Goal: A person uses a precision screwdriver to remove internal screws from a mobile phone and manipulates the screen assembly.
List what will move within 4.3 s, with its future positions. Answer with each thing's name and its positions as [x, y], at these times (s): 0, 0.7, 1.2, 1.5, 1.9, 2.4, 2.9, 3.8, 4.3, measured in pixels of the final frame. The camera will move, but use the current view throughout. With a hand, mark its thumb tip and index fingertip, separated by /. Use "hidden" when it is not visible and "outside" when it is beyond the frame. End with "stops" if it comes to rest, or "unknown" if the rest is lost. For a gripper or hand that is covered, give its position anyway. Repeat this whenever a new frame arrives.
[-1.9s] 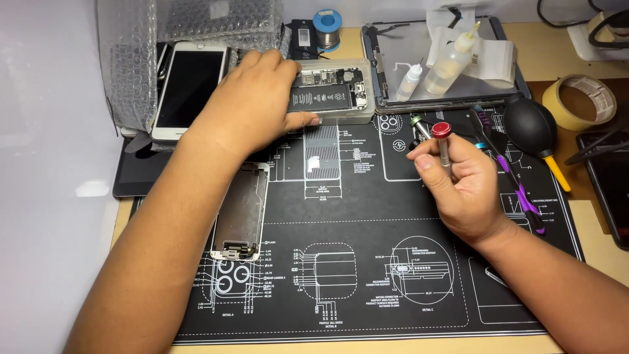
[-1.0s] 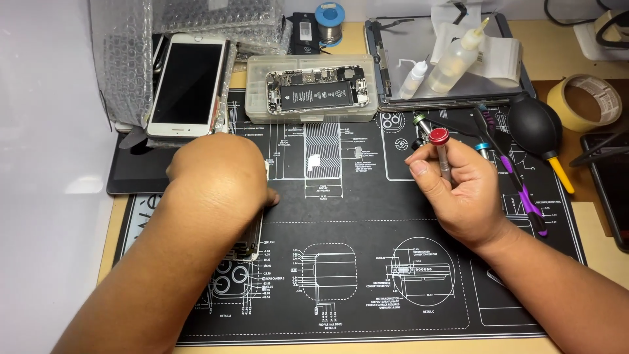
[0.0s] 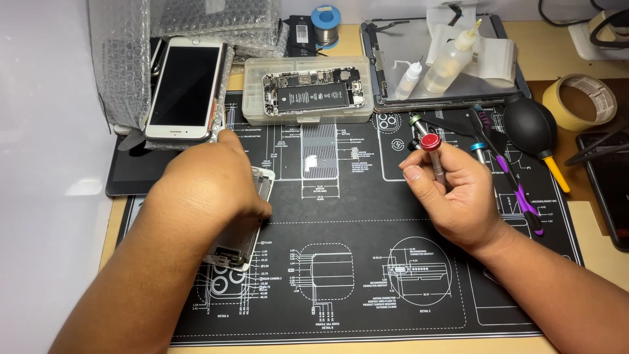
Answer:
white phone screen assembly with metal backplate: [244, 221] [258, 210] [306, 215] [356, 237] [379, 218] [375, 221] stops
silver precision screwdriver with red cap: [436, 165] [435, 165] [468, 158] [485, 134] [497, 142] [492, 149] [454, 159] [439, 166] [436, 167]
small metal bracket: hidden hidden hidden [391, 201] [389, 172] [384, 174] stops
left hand: [265, 227]/[218, 171] [265, 219]/[231, 171] [307, 209]/[296, 194] [377, 229]/[370, 221] [389, 205]/[392, 190] [384, 204]/[379, 179] stops
right hand: [408, 166]/[403, 165] [406, 167]/[403, 166] [460, 174]/[438, 161] [464, 139]/[469, 115] [473, 137]/[506, 121] [471, 147]/[563, 120] [431, 167]/[494, 139] [419, 175]/[476, 155] [415, 175]/[472, 154]

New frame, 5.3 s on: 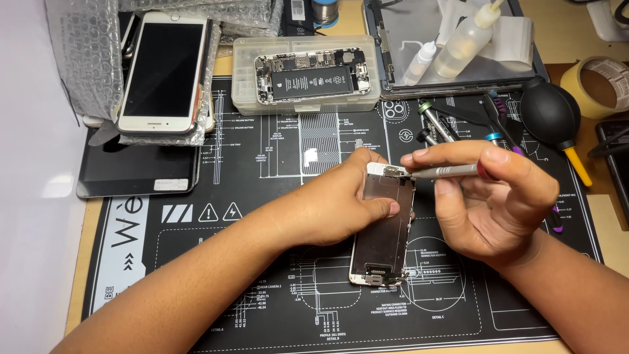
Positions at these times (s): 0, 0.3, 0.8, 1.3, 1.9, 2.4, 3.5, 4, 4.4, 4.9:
silver precision screwdriver with red cap: [453, 171] [453, 169] [454, 166] [457, 162] [466, 157] [452, 164] [441, 161] [442, 156] stops
right hand: [435, 185]/[489, 162] [438, 182]/[494, 161] [435, 174]/[497, 154] [421, 173]/[500, 143] [443, 167]/[523, 127] [425, 176]/[500, 155] [411, 176]/[474, 142] [409, 179]/[488, 134] [419, 171]/[487, 138] [424, 173]/[490, 134]

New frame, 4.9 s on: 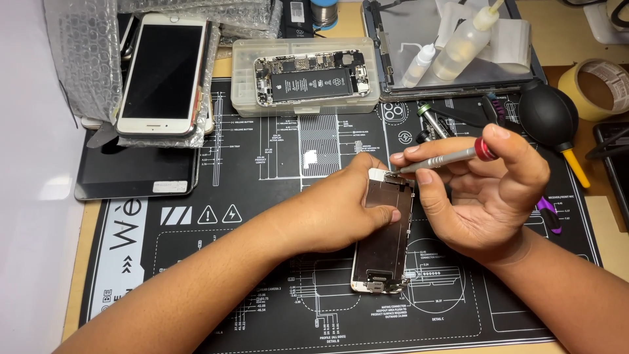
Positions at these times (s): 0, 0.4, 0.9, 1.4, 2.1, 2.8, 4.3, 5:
silver precision screwdriver with red cap: [444, 159] [459, 142] [443, 129] [439, 164] [449, 171] [440, 203] [434, 172] [453, 160]
small metal bracket: [392, 179] [391, 182] [390, 186] [390, 187] [390, 187] [390, 186] [402, 165] [400, 164]
left hand: [397, 212]/[383, 177] [393, 217]/[380, 181] [392, 222]/[378, 184] [392, 221]/[380, 185] [391, 221]/[379, 186] [391, 221]/[378, 185] [391, 223]/[381, 188] [392, 226]/[382, 191]
right hand: [424, 175]/[489, 136] [436, 153]/[534, 89] [423, 141]/[437, 111] [411, 157]/[406, 157] [422, 164]/[407, 160] [405, 198]/[394, 177] [427, 181]/[416, 171] [430, 156]/[417, 151]

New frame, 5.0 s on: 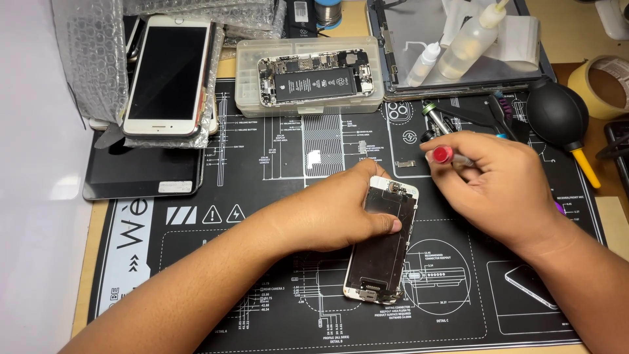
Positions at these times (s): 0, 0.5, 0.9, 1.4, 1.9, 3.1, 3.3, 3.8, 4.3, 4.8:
white phone screen assembly with metal backplate: [380, 241] [381, 244] [393, 241] [373, 245] [362, 240] [358, 244] [358, 244] [359, 244] [359, 244] [365, 243]
silver precision screwdriver with red cap: [460, 159] [455, 172] [568, 167] [566, 189] [541, 235] [517, 228] [517, 227] [517, 231] [518, 231] [513, 232]
left hand: [397, 226]/[387, 191] [398, 232]/[394, 221] [409, 227]/[405, 216] [399, 225]/[389, 202] [389, 202]/[395, 187] [390, 196]/[388, 197] [391, 195]/[390, 198] [391, 197]/[390, 197] [391, 196]/[390, 194] [394, 197]/[390, 202]
right hand: [436, 155]/[423, 150] [432, 162]/[427, 165] [537, 161]/[504, 155] [545, 181]/[589, 158] [478, 225]/[466, 209] [464, 224]/[462, 197] [463, 226]/[472, 194] [462, 226]/[457, 204] [465, 226]/[454, 207] [450, 223]/[457, 205]

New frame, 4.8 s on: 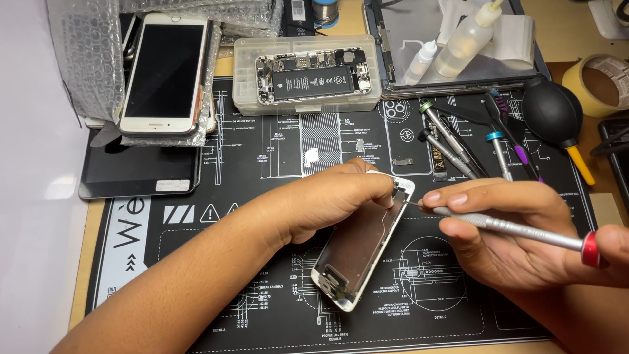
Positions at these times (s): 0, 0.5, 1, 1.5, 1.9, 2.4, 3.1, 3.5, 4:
silver precision screwdriver with red cap: [509, 228] [511, 198] [511, 190] [513, 182] [510, 176] [518, 172] [449, 152] [449, 162] [448, 214]
left hand: [391, 195]/[388, 200] [389, 194]/[386, 190] [391, 192]/[386, 188] [394, 192]/[383, 185] [396, 191]/[385, 187] [397, 192]/[385, 184] [384, 257]/[387, 245] [386, 233]/[393, 225] [349, 260]/[376, 231]
right hand: [447, 220]/[454, 202] [467, 203]/[592, 188] [482, 198]/[604, 175] [471, 178]/[590, 163] [475, 182]/[605, 142] [481, 179]/[604, 134] [425, 166]/[429, 140] [424, 173]/[425, 163] [417, 200]/[401, 183]

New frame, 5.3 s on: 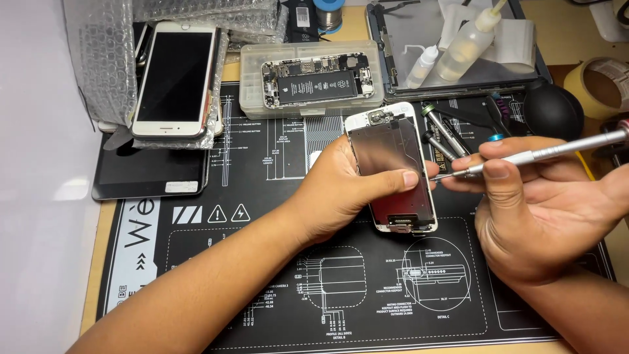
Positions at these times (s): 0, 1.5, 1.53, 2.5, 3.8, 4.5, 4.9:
white phone screen assembly with metal backplate: [391, 168] [391, 166] [391, 166] [393, 166] [336, 113] stops
silver precision screwdriver with red cap: [533, 156] [517, 136] [516, 136] [521, 138] [457, 148] [443, 154] [437, 198]
left hand: [417, 179]/[423, 181] [419, 173]/[430, 164] [420, 173]/[430, 165] [424, 172]/[437, 171] [347, 114]/[339, 96] [347, 117]/[338, 107] [343, 117]/[337, 107]
right hand: [497, 152]/[600, 142] [492, 146]/[605, 95] [491, 143]/[607, 94] [497, 136]/[613, 96] [441, 167]/[486, 109] [427, 177]/[469, 114] [412, 196]/[406, 188]

